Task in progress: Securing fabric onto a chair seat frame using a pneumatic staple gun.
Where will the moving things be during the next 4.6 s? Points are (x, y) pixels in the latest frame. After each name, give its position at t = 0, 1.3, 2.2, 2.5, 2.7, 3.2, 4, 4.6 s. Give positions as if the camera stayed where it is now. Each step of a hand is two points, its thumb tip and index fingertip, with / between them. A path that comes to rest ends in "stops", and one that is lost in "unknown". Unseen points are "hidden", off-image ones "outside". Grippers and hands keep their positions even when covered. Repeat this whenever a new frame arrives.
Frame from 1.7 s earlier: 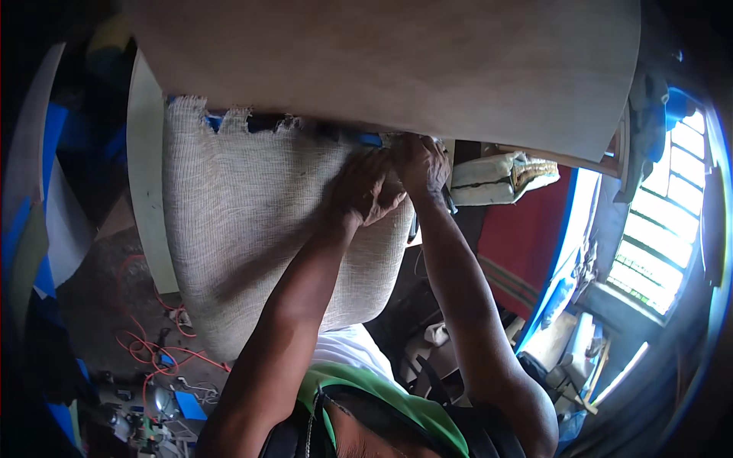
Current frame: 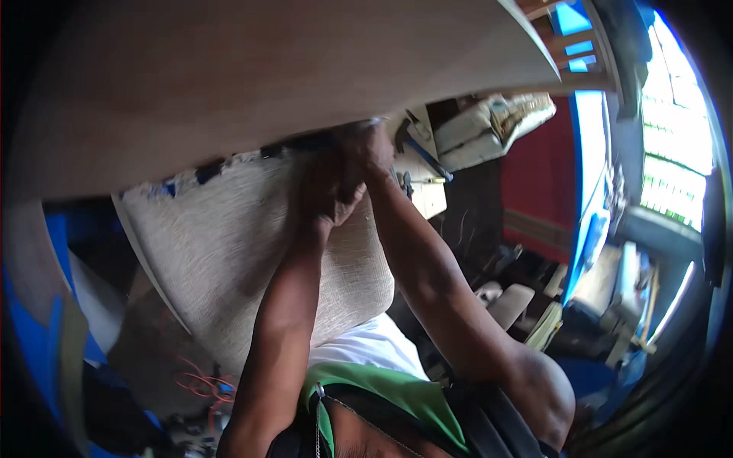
red and grey pneumatic staple gun: hidden (449, 162) (347, 128) (338, 133) (358, 120) (348, 115) (327, 126) (434, 216)
beige woven upholstery fabric: (261, 246) (265, 252) (275, 251) (273, 244) (280, 235) (281, 246) (269, 243) (262, 246)
left hand: (362, 181)/(347, 154) (362, 181)/(338, 144) (365, 171)/(342, 142) (366, 171)/(343, 148) (371, 170)/(346, 141) (373, 167)/(348, 137) (366, 167)/(344, 142) (361, 167)/(344, 133)
right hand: (347, 137)/(368, 131) (440, 182)/(444, 176) (343, 149)/(355, 124) (343, 149)/(362, 123) (360, 141)/(376, 124) (352, 136)/(367, 119) (333, 143)/(356, 123) (431, 237)/(441, 220)

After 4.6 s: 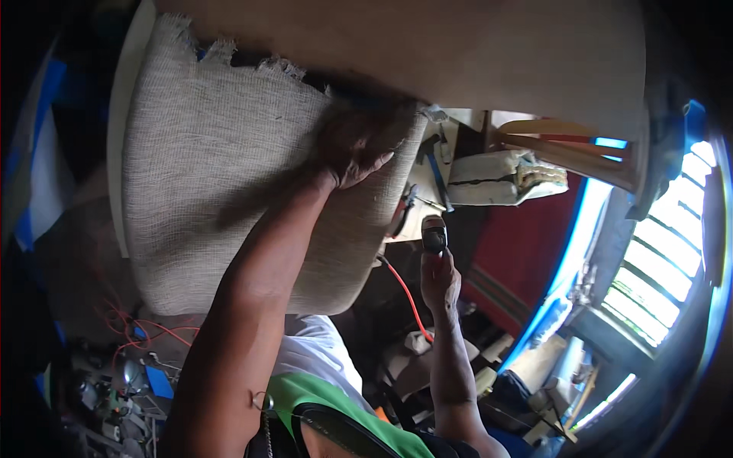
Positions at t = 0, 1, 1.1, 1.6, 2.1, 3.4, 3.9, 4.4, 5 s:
red and grey pneumatic staple gun: (434, 239) (408, 217) stops
beige woven upholstery fabric: (252, 189) (269, 189) (271, 191) (263, 193) (258, 191) (264, 184) (265, 191) (266, 187) (263, 185)
left hand: (395, 154)/(393, 114) (253, 64)/(246, 49) (267, 70)/(260, 55) (245, 120)/(251, 122) (254, 133)/(259, 105) (267, 109)/(276, 82) (275, 102)/(283, 74) (271, 101)/(284, 71) (330, 138)/(340, 117)
right hand: (425, 259)/(439, 246) (407, 226)/(414, 214) (354, 231)/(354, 214) (257, 175)/(279, 135) (262, 142)/(281, 112) (358, 116)/(361, 115) (372, 112)/(373, 107) (376, 108)/(380, 94) (373, 106)/(378, 103)

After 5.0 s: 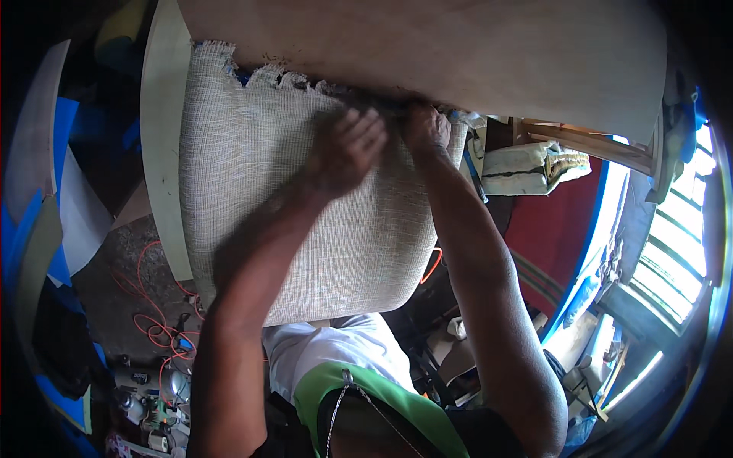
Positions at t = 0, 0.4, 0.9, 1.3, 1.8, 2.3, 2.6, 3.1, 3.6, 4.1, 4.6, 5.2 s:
red and grey pneumatic staple gun: (454, 222) (454, 222) (454, 222) (454, 222) (454, 222) (454, 222) (454, 222) (451, 211) (489, 188) (362, 117) stops
beige woven upholstery fabric: (312, 200) (308, 199) (308, 201) (302, 198) (308, 194) (314, 193) (312, 199) (311, 199) (309, 199) (321, 203) (328, 199) (318, 196)
left hand: (374, 153)/(382, 132) (405, 153)/(398, 123) (392, 163)/(391, 128) (399, 159)/(395, 125) (395, 155)/(392, 124) (391, 154)/(390, 121) (397, 146)/(393, 120) (401, 142)/(394, 115) (412, 142)/(401, 112) (425, 139)/(411, 118) (430, 146)/(409, 143) (423, 148)/(403, 144)
right hand: (407, 114)/(410, 109) (408, 114)/(410, 111) (387, 139)/(399, 118) (381, 119)/(397, 108) (382, 128)/(393, 115) (399, 146)/(399, 123) (461, 206)/(468, 200) (420, 223)/(430, 221) (513, 205)/(516, 192) (428, 110)/(446, 101) (428, 118)/(448, 104) (427, 122)/(438, 100)

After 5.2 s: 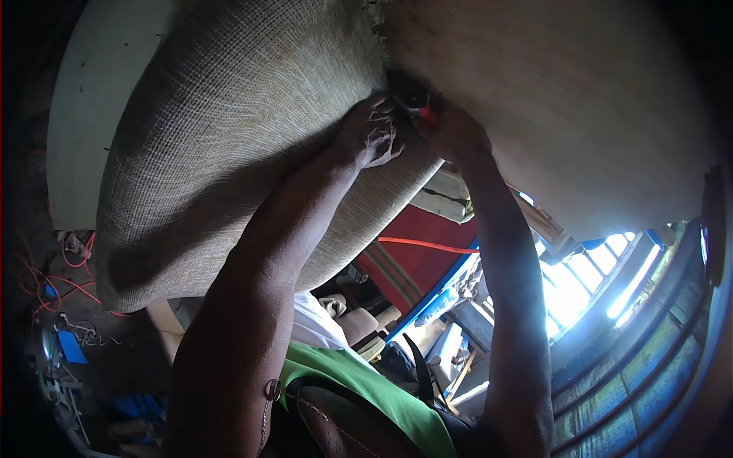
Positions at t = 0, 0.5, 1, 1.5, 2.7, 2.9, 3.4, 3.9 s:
red and grey pneumatic staple gun: (419, 105) (460, 122) (440, 114) (424, 101) (464, 123) (528, 186) (491, 244) (439, 245)
beige woven upholstery fabric: (258, 143) (257, 139) (256, 140) (255, 141) (265, 136) (268, 131) (281, 131) (311, 142)
left hand: (399, 144)/(377, 129) (399, 142)/(394, 112) (401, 144)/(401, 122) (394, 136)/(391, 127) (399, 140)/(395, 129) (396, 135)/(397, 126) (382, 128)/(390, 112) (387, 122)/(412, 111)
right hand: (420, 125)/(434, 110) (455, 128)/(468, 123) (433, 121)/(441, 103) (413, 115)/(426, 104) (443, 135)/(456, 129) (496, 190)/(494, 185) (445, 239)/(446, 240) (396, 246)/(398, 243)

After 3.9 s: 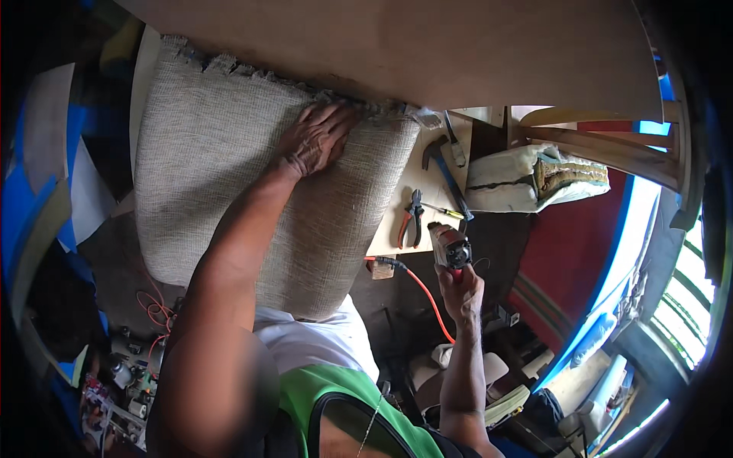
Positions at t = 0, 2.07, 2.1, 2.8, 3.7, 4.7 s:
red and grey pneumatic staple gun: (452, 251) (364, 105) (370, 104) (372, 93) (364, 94) (408, 239)
beige woven upholstery fabric: (263, 183) (275, 194) (276, 190) (278, 198) (265, 197) (269, 184)
left hand: (344, 136)/(359, 112) (367, 154)/(362, 130) (369, 154)/(365, 129) (371, 152)/(368, 134) (367, 150)/(366, 129) (343, 147)/(350, 121)
right hand: (437, 268)/(447, 265) (374, 116)/(387, 102) (376, 117)/(388, 102) (374, 113)/(387, 85) (373, 114)/(391, 107) (396, 264)/(419, 244)

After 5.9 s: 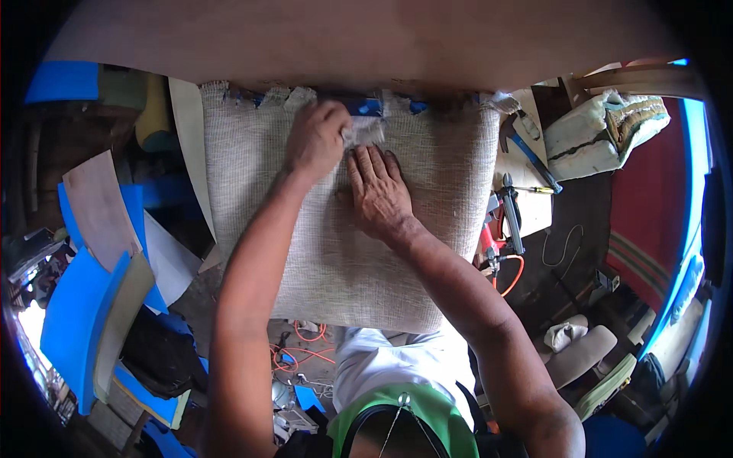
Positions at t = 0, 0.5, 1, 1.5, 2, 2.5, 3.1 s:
left hand: (338, 131)/(344, 125) (332, 113)/(337, 98) (340, 102)/(334, 99) (342, 101)/(339, 97) (346, 135)/(343, 118) (343, 138)/(342, 115) (349, 135)/(345, 116)
right hand: (347, 191)/(354, 153) (336, 172)/(352, 133) (334, 157)/(348, 118) (338, 147)/(351, 109) (341, 143)/(352, 110) (338, 144)/(350, 111) (345, 142)/(352, 112)

